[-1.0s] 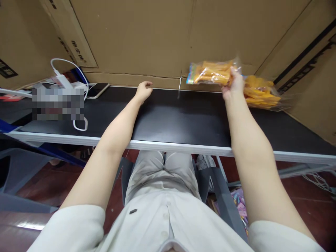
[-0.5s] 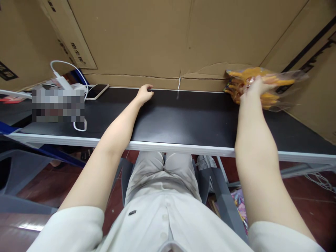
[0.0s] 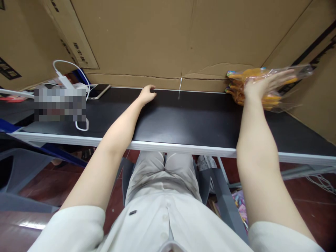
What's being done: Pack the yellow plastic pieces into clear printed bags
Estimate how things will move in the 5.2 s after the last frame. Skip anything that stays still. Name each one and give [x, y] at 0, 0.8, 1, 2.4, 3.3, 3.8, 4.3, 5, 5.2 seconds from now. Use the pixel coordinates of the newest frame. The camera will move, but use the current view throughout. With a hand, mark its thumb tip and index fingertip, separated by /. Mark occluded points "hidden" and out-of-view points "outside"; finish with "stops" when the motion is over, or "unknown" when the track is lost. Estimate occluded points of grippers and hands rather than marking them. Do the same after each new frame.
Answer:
clear bag with printed header: [265, 77] [260, 79] [260, 79] [260, 79] [260, 79] [260, 79] [233, 87] [194, 98] [182, 99]
left hand: [154, 96]/[156, 88] [155, 103]/[159, 99] [154, 102]/[158, 98] unknown
right hand: [248, 81]/[256, 69] [198, 100]/[199, 94] [197, 101]/[198, 98] [220, 87]/[216, 85] [250, 82]/[226, 86] [248, 82]/[227, 89] unknown

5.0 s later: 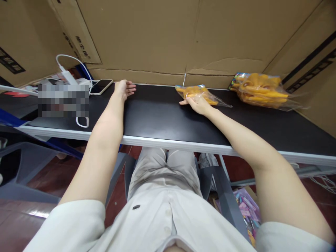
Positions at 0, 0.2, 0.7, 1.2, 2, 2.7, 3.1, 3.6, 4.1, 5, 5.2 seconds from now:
clear bag with printed header: [198, 94] [186, 95] [188, 90] [181, 91] [183, 92] [182, 92] [181, 90] [184, 80] [191, 71] [192, 61] [190, 52]
bunch of yellow plastic pieces: hidden hidden hidden hidden hidden hidden hidden hidden [192, 82] [192, 86] [185, 98]
left hand: [134, 78]/[132, 82] [137, 83]/[135, 86] [166, 102]/[173, 95] [164, 101]/[169, 90] [175, 102]/[178, 102] [166, 95]/[169, 97] [171, 95]/[172, 95] [177, 73]/[176, 78] [182, 65]/[182, 63] [176, 63]/[183, 63] [178, 51]/[183, 44]
right hand: [182, 97]/[178, 106] [177, 97]/[176, 108] [197, 84]/[193, 93] [193, 97]/[191, 89] [183, 108]/[180, 95] [183, 102]/[183, 90] [179, 97]/[178, 90] [193, 71]/[192, 72] [207, 50]/[205, 57] [210, 40]/[207, 46] [214, 28]/[208, 37]

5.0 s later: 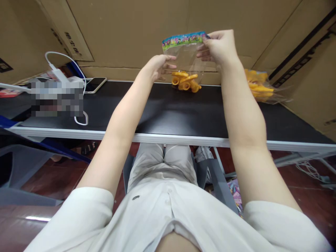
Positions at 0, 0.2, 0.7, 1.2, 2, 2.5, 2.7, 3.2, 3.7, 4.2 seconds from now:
clear bag with printed header: [185, 57] [182, 48] [177, 38] [174, 64] [180, 69] [177, 71] [177, 73] [172, 75] [185, 63] [198, 56]
bunch of yellow plastic pieces: [185, 82] [180, 93] stops
left hand: [169, 59]/[176, 59] [171, 48]/[175, 41] [146, 41]/[161, 48] [157, 67]/[159, 57] [162, 50]/[161, 68] [160, 55]/[157, 67] [157, 54]/[157, 68] [156, 53]/[156, 64] [169, 72]/[163, 55] [183, 93]/[193, 79]
right hand: [201, 36]/[198, 42] [204, 25]/[199, 33] [202, 48]/[182, 53] [203, 51]/[197, 56] [192, 48]/[199, 64] [193, 44]/[196, 65] [190, 50]/[196, 66] [184, 63]/[192, 71] [199, 48]/[200, 66] [213, 50]/[208, 67]

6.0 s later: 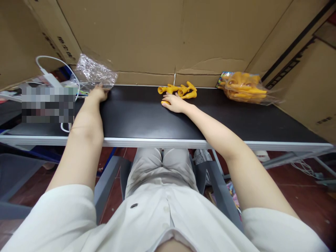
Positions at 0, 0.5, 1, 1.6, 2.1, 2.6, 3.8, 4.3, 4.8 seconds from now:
clear bag with printed header: [96, 74] [86, 77] [89, 83] stops
clear bag with printed header: [243, 84] [243, 84] [243, 84] [243, 84] [233, 77] [218, 66] [169, 82] stops
left hand: [109, 91]/[109, 90] [105, 90]/[102, 86] [111, 89]/[110, 85] [111, 90]/[110, 86] [110, 89]/[109, 85] [127, 80]/[130, 75] [155, 84]/[158, 77] [159, 86]/[162, 88] [158, 90]/[158, 86]
right hand: [162, 103]/[161, 104] [164, 97]/[162, 98] [224, 72]/[213, 76] [231, 79]/[216, 76] unknown

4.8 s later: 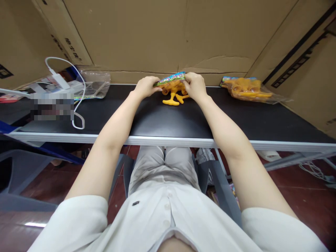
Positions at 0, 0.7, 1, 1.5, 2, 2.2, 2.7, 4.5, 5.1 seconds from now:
clear bag with printed header: [171, 81] [174, 75] [174, 75] [176, 75] [175, 71] [179, 65] [182, 56] [180, 66] [183, 65]
bunch of yellow plastic pieces: hidden [174, 78] [174, 81] [177, 81] [176, 83] [181, 88] stops
left hand: [161, 89]/[161, 85] [159, 76]/[161, 75] [166, 75]/[163, 74] [163, 80]/[167, 72] [162, 73]/[164, 66] [163, 75]/[163, 56] [166, 76]/[161, 47] [168, 68]/[161, 79] [167, 66]/[155, 80]
right hand: [176, 78]/[178, 84] [182, 66]/[180, 71] [185, 62]/[183, 70] [184, 67]/[183, 70] [186, 59]/[183, 65] [188, 55]/[186, 56] [218, 33]/[197, 47] [190, 59]/[194, 72] [198, 59]/[201, 69]

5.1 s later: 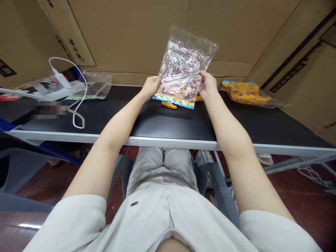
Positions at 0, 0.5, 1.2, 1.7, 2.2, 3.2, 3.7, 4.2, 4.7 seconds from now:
clear bag with printed header: [184, 69] [185, 71] [173, 85] [171, 91] [176, 89] [190, 77] [188, 68] [184, 52] [162, 60]
left hand: [169, 69]/[156, 82] [169, 72]/[158, 82] [154, 63]/[155, 74] [155, 64]/[156, 74] unknown
right hand: [198, 63]/[201, 73] [199, 64]/[202, 76] [185, 73]/[190, 78] [188, 74]/[192, 79] [196, 67]/[198, 74] [207, 60]/[209, 75] [212, 59]/[209, 70] [214, 64]/[213, 60] [169, 99]/[168, 93]

